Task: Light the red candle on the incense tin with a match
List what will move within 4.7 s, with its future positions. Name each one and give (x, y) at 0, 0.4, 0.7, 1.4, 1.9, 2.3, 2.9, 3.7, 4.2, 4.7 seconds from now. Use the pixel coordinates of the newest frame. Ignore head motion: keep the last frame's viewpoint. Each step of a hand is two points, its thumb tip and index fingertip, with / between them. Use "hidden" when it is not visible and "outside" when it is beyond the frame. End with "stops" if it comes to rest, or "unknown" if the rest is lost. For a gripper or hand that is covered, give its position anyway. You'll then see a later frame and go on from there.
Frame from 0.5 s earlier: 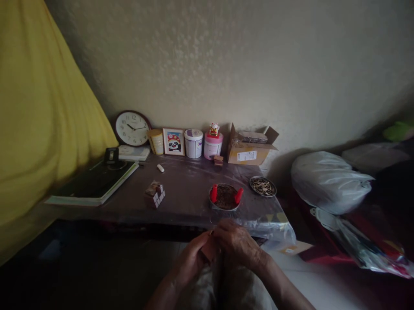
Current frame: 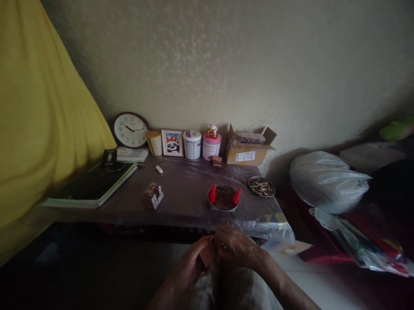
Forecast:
small brown matchbox: (207, 255) (202, 243) (198, 232) (206, 226) (212, 219) (211, 218) (207, 218) (191, 222) (186, 223) (185, 224)
wooden matchstick: hidden (218, 232) (215, 227) (212, 230) (218, 216) (221, 212) (234, 200) (228, 191) (221, 187) (219, 187)
left hand: (208, 240)/(217, 238) (202, 230)/(208, 225) (198, 221)/(202, 224) (207, 216)/(210, 218) (208, 218)/(211, 211) (210, 217)/(212, 213) (202, 217)/(202, 217) (186, 221)/(188, 220) (181, 223)/(183, 223) (179, 223)/(182, 223)
right hand: (220, 242)/(219, 248) (226, 233)/(223, 234) (225, 227)/(220, 228) (217, 229)/(213, 230) (225, 221)/(222, 219) (231, 220)/(227, 218) (241, 204)/(238, 205) (234, 194)/(232, 195) (226, 190)/(225, 192) (223, 188)/(222, 190)

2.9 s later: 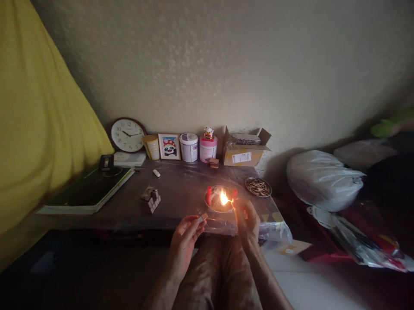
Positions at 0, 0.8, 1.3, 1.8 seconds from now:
small brown matchbox: (202, 219) (186, 224) (182, 225) (181, 226)
wooden matchstick: (229, 201) (223, 192) (216, 189) (215, 188)
left hand: (197, 219)/(197, 219) (182, 222)/(184, 222) (176, 225)/(180, 225) (175, 225)/(178, 226)
right hand: (236, 204)/(233, 205) (229, 194)/(227, 195) (221, 191)/(221, 193) (218, 189)/(218, 192)

